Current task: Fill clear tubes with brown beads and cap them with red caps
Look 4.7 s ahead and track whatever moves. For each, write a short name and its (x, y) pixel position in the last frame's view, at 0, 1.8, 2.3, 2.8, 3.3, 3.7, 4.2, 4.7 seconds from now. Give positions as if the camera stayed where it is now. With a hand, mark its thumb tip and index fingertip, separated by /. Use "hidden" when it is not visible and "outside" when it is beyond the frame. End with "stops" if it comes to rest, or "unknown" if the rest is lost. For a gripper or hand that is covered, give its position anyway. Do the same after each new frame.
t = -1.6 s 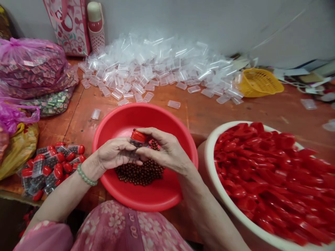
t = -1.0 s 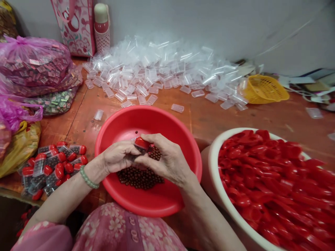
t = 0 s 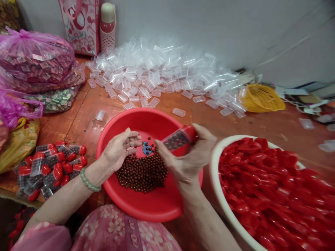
bead-filled tube with red cap: (179, 139) (83, 160) hidden hidden hidden hidden hidden hidden
clear plastic tube: (100, 115) (100, 115) (100, 115) (117, 128) (138, 144) (152, 139) hidden hidden
red basin of brown beads: (150, 165) (150, 165) (150, 165) (150, 165) (150, 165) (150, 160) (151, 157) (151, 155)
left hand: (130, 128)/(139, 135) (88, 153)/(96, 165) (89, 127)/(86, 124) (105, 114)/(105, 113) (136, 151)/(137, 122) (129, 149)/(125, 130) (107, 145)/(109, 128) (110, 146)/(115, 127)
right hand: (152, 145)/(177, 126) (131, 162)/(128, 135) (136, 122)/(133, 121) (153, 136)/(149, 137) (137, 153)/(130, 140) (155, 138)/(153, 138) (145, 155)/(144, 157) (131, 177)/(123, 177)

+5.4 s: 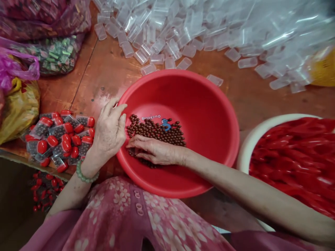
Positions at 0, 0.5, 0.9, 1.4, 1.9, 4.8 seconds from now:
clear plastic tube: hidden hidden (142, 140) (156, 131) (171, 123) (174, 106)
red basin of brown beads: (176, 133) (176, 132) (179, 143) stops
left hand: (123, 116)/(129, 106) (127, 121)/(130, 112) (146, 149)/(138, 125) (153, 137)/(154, 129) (163, 130)/(162, 123) (175, 131)/(176, 104)
right hand: (136, 154)/(126, 151) (136, 153)/(134, 156) (142, 139)/(136, 139) (156, 137)/(153, 136) (158, 152)/(152, 155) unknown

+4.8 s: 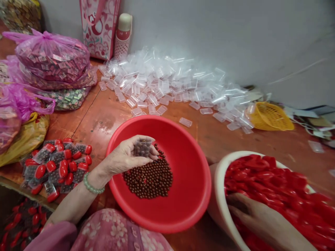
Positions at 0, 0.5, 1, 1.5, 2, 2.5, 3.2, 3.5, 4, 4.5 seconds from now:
clear plastic tube: (142, 148) (140, 147) (145, 152) (136, 149) (131, 146) (132, 147) (136, 151) (136, 151) (140, 149) (143, 151)
red plastic cap: hidden hidden (253, 182) (155, 167) (150, 164) (148, 154) (149, 156) (151, 151) (163, 150) (167, 149)
left hand: (153, 162)/(153, 143) (142, 164)/(151, 143) (157, 166)/(158, 152) (153, 156)/(148, 152) (146, 147)/(142, 147) (138, 133)/(144, 145) (141, 137)/(151, 148) (141, 138)/(152, 149) (149, 158)/(152, 150) (151, 159)/(155, 150)

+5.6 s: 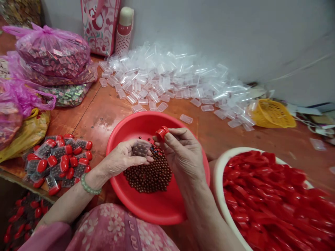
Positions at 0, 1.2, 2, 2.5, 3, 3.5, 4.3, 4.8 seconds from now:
clear plastic tube: (141, 148) (134, 144) (131, 140) (130, 141) (132, 142) (133, 143) (129, 141) (132, 143)
red plastic cap: (162, 133) hidden hidden hidden hidden (149, 135) (131, 133) (134, 136)
left hand: (150, 162)/(151, 147) (142, 155)/(144, 143) (130, 157)/(140, 136) (130, 155)/(140, 136) (140, 153)/(143, 141) (140, 152)/(143, 142) (143, 146)/(140, 143) (140, 147)/(140, 147)
right hand: (164, 134)/(168, 133) (139, 143)/(139, 148) (131, 169)/(130, 170) (134, 167)/(131, 170) (141, 135)/(141, 136) (141, 135)/(140, 135) (133, 134)/(128, 126) (126, 154)/(128, 131)

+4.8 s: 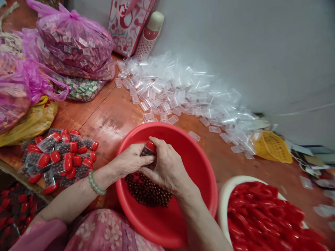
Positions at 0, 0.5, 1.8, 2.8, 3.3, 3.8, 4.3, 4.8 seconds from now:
bunch of clear plastic tubes: hidden hidden hidden (152, 118) (161, 115) (173, 111) (173, 155) (151, 151)
clear plastic tube: hidden hidden hidden (168, 116) hidden hidden hidden (167, 153)
left hand: (157, 160)/(158, 159) (168, 164)/(161, 161) (96, 139)/(98, 148) (151, 123)/(154, 108) (169, 124)/(172, 116) (180, 114)/(181, 104) (176, 154)/(177, 154) (152, 144)/(152, 142)
right hand: (138, 163)/(146, 139) (143, 162)/(145, 144) (136, 162)/(135, 144) (166, 130)/(171, 108) (168, 125)/(171, 109) (178, 108)/(177, 97) (174, 152)/(167, 139) (164, 148)/(162, 146)

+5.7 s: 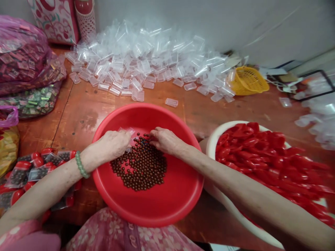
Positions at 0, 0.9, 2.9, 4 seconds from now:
bunch of clear plastic tubes: (127, 139) (128, 146) hidden hidden
clear plastic tube: (150, 138) (141, 154) (137, 155) (147, 158)
left hand: (133, 145)/(132, 137) (121, 141)/(121, 142) (150, 171)/(149, 155) (161, 166)/(156, 156)
right hand: (152, 141)/(151, 139) (140, 152)/(143, 152) (223, 177)/(211, 174) (222, 176)/(223, 175)

